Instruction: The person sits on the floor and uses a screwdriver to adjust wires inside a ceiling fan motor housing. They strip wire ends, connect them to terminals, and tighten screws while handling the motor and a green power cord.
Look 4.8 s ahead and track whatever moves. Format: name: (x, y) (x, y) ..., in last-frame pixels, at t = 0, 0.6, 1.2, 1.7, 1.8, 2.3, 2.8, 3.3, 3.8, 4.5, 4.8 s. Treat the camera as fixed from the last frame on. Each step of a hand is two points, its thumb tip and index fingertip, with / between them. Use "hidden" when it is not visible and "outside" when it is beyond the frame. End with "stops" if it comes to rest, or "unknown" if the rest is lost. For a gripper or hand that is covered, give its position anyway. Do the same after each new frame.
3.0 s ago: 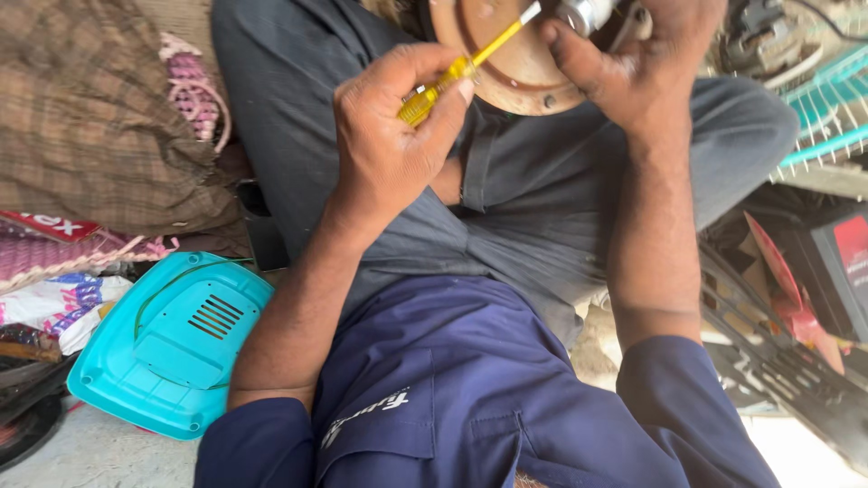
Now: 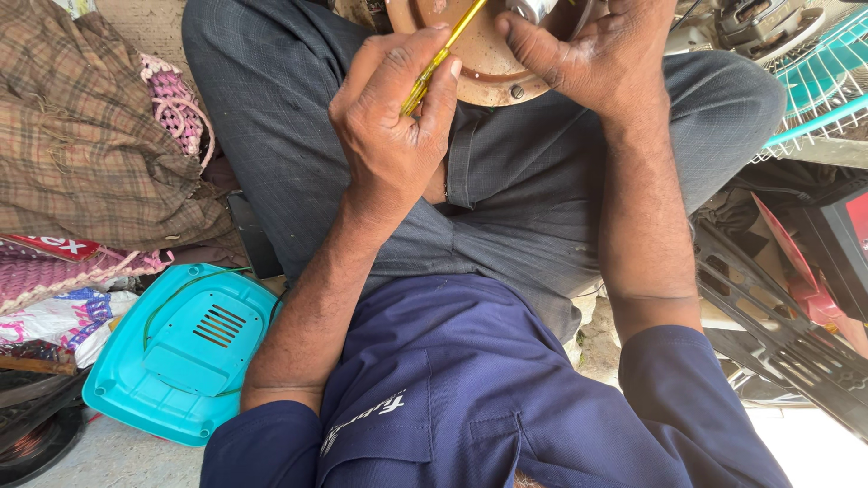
yellow screwdriver: (442, 54) (444, 36) (430, 23) (427, 59) (436, 50) (422, 104) (411, 110) (393, 101) (417, 75) (387, 89) (403, 85)
copper-brown ceiling fan motor: (491, 27) (488, 7) (486, 3) (480, 26) (479, 31) (474, 53) (456, 57) (444, 42) (441, 32) (444, 24) (459, 19)
left hand: (454, 61)/(443, 32) (464, 41)/outside (445, 24)/outside (449, 78)/(419, 31) (434, 53)/(418, 5) (441, 121)/(390, 70) (421, 121)/(373, 64) (416, 111)/(364, 52) (404, 83)/(386, 55) (406, 92)/(362, 39) (411, 97)/(377, 44)

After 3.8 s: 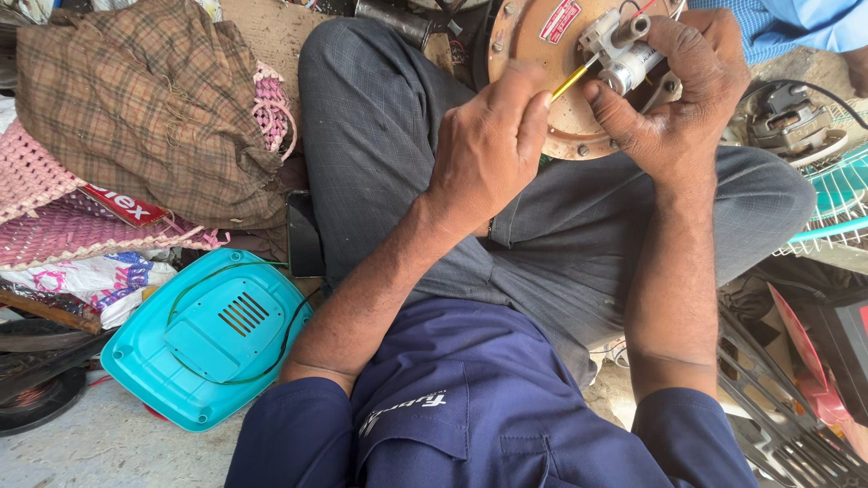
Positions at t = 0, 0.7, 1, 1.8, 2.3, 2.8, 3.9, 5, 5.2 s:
yellow screwdriver: (560, 89) (551, 90) (561, 90) (546, 100) (525, 90) (559, 61) (548, 37) (549, 22) outside
copper-brown ceiling fan motor: (583, 61) (587, 56) (597, 55) (588, 63) (577, 61) (576, 59) (583, 22) (586, 7) (585, 7)
left hand: (545, 94)/(541, 69) (562, 96)/(550, 47) (562, 102)/(556, 53) (550, 108)/(550, 79) (529, 102)/(528, 71) (544, 102)/(548, 58) (535, 43)/(534, 32) (541, 25)/(543, 2) (544, 38)/outside
right hand: (594, 96)/(646, 40) (597, 90)/(652, 26) (606, 87)/(665, 30) (595, 93)/(644, 33) (582, 93)/(632, 23) (579, 84)/(622, 18) (584, 49)/outside (591, 24)/outside (592, 21)/outside

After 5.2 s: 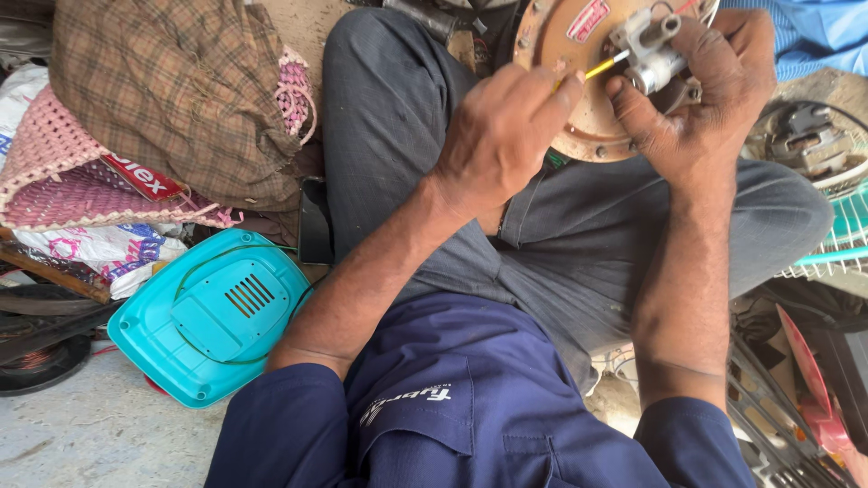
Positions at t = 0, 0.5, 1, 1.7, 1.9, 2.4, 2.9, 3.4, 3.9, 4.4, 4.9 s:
yellow screwdriver: (590, 75) (602, 62) (612, 72) (473, 91) (496, 83) (495, 160) (617, 159) (636, 173) (620, 180) (619, 192) (603, 191)
copper-brown ceiling fan motor: (610, 64) (612, 63) (618, 66) (597, 78) (589, 112) stops
left hand: (570, 108)/(584, 74) (554, 108)/(578, 64) (576, 107)/(594, 67) (487, 103)/(485, 80) (520, 92)/(526, 52) (528, 155)/(535, 147) (631, 168)/(653, 148) (656, 183)/(671, 168) (648, 187)/(652, 182) (647, 187)/(652, 185) (623, 190)/(627, 185)
right hand: (617, 94)/(669, 35) (617, 99)/(671, 34) (620, 101)/(673, 45) (651, 104)/(635, 5) (646, 104)/(676, 56) (620, 165)/(610, 169) (648, 203)/(653, 205) (676, 186)/(686, 186) (673, 201)/(652, 204) (670, 196)/(653, 201) (652, 210)/(629, 235)

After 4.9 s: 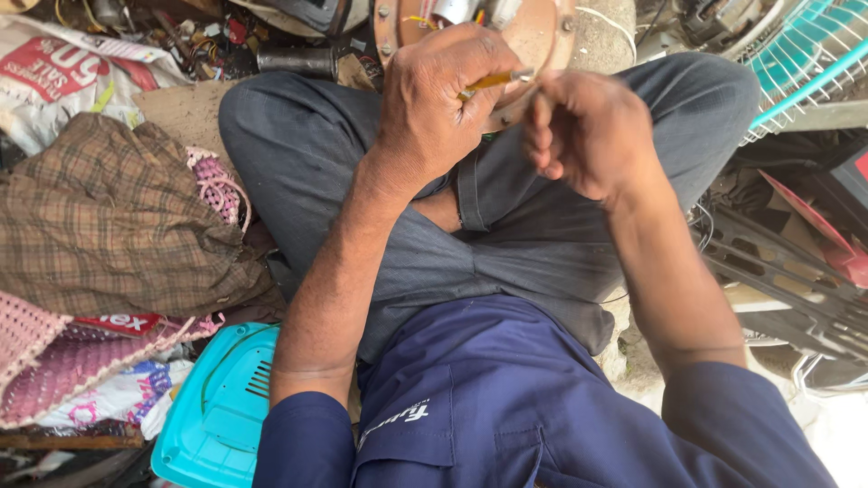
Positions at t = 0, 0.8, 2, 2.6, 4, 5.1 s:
yellow screwdriver: (491, 81) (343, 69) (448, 110) (456, 114) (484, 116) (464, 104)
left hand: (508, 71)/(508, 64) (388, 65)/(374, 29) (456, 95)/(470, 71) (480, 94)/(489, 79) (480, 98)/(499, 93) (464, 87)/(479, 78)
right hand: (543, 77)/(536, 112) (577, 42)/(548, 55) (504, 113)/(520, 106) (539, 88)/(545, 83) (524, 91)/(528, 94) (494, 85)/(494, 107)

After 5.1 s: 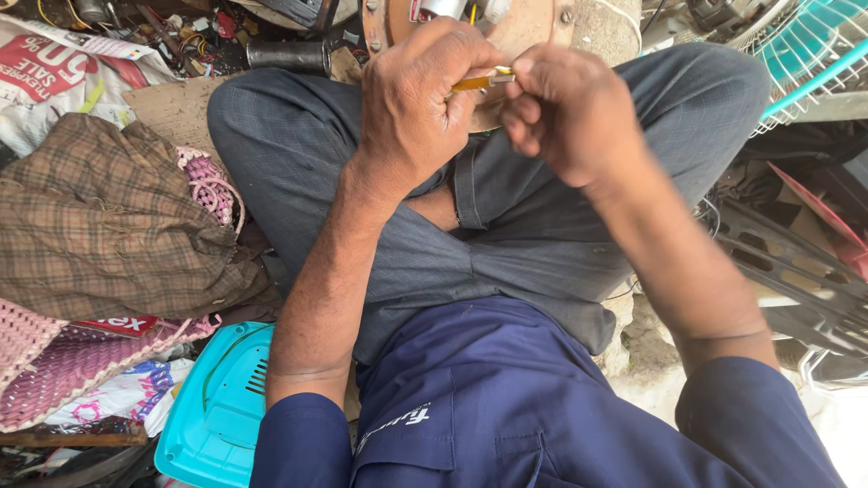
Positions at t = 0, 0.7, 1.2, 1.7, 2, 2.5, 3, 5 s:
yellow screwdriver: (473, 84) (297, 65) (414, 146) (238, 129) (244, 252) hidden hidden (268, 321)
copper-brown ceiling fan motor: (469, 27) (461, 29) (460, 44) stops
left hand: (473, 64)/(490, 54) (356, 39)/(351, 23) (420, 123)/(412, 119) (265, 125)/(245, 80) (246, 269)/(230, 256) (240, 305)/(230, 291) (271, 336)/(261, 317) (193, 363)/(162, 358)
right hand: (507, 62)/(506, 87) (542, 59)/(553, 38) (491, 99)/(497, 90) (540, 115)/(555, 93) (463, 206)/(469, 191) (417, 263)/(422, 244) (450, 293)/(449, 277) (473, 256)/(478, 244)

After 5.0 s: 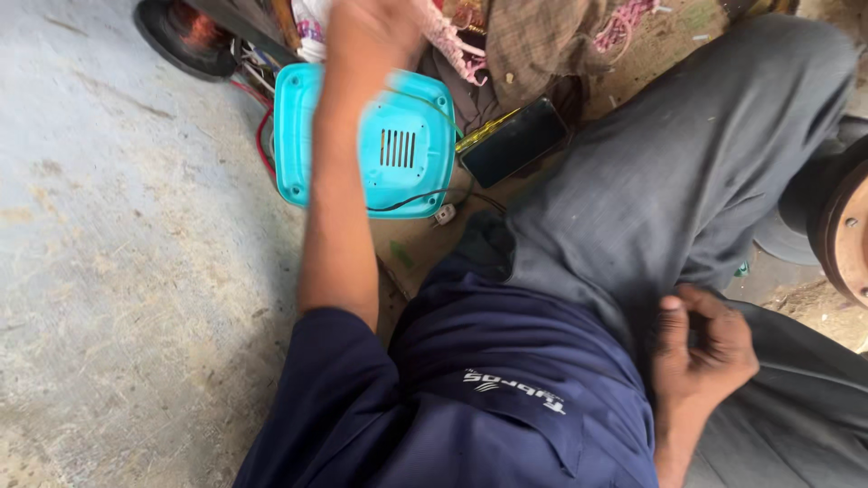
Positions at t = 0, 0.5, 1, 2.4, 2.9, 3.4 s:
green power cord with white plug: (407, 95) (407, 95) (308, 75) outside outside (713, 239)
right hand: (673, 299)/(683, 299) (689, 278)/(700, 273) (718, 229)/(735, 229) unknown

